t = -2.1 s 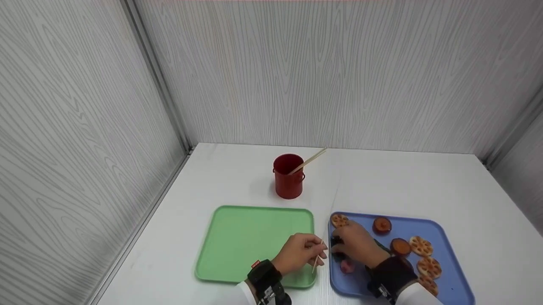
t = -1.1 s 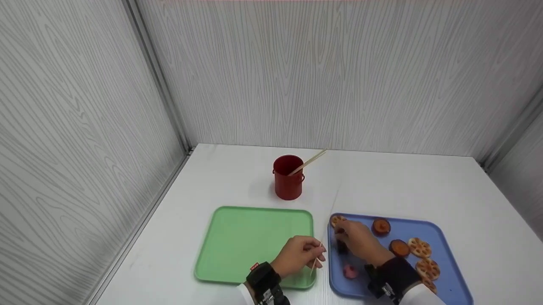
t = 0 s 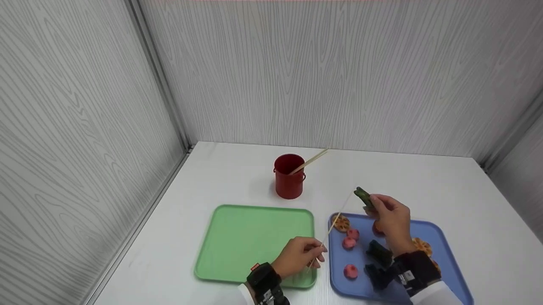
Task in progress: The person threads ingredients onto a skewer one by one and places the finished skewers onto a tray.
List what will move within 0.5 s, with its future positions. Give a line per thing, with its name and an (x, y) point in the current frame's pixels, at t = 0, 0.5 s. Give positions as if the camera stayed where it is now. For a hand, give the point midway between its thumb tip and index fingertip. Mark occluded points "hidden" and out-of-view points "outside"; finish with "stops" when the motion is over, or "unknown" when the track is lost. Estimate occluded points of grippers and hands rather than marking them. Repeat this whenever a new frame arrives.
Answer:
green vegetable bundle: (365, 198) (376, 194)

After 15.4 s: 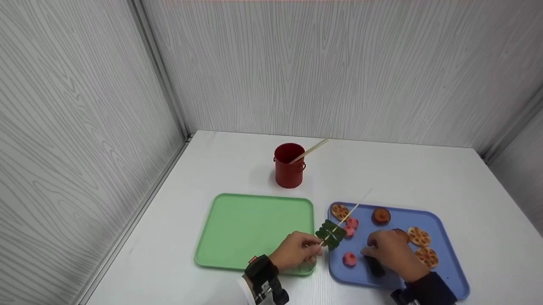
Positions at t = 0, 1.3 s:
green vegetable bundle: (374, 264) (371, 241)
right hand: (360, 246) (366, 225)

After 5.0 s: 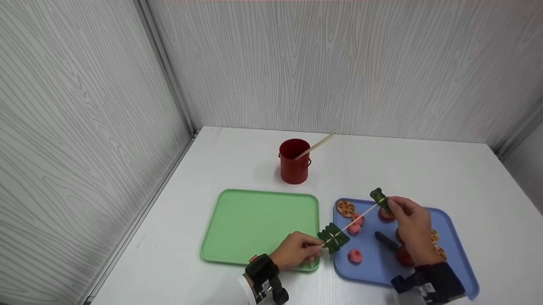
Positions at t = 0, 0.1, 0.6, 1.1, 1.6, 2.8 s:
green vegetable bundle: (330, 241) (330, 242) (329, 241) (333, 237) (331, 237) (331, 230)
green vegetable bundle: (338, 234) (338, 234) (336, 234) (341, 230) (339, 230) (339, 223)
green vegetable bundle: (382, 200) (380, 200) (377, 202) (360, 214) (349, 219) (348, 217)
right hand: (384, 196) (383, 197) (379, 198) (362, 210) (352, 216) (366, 216)

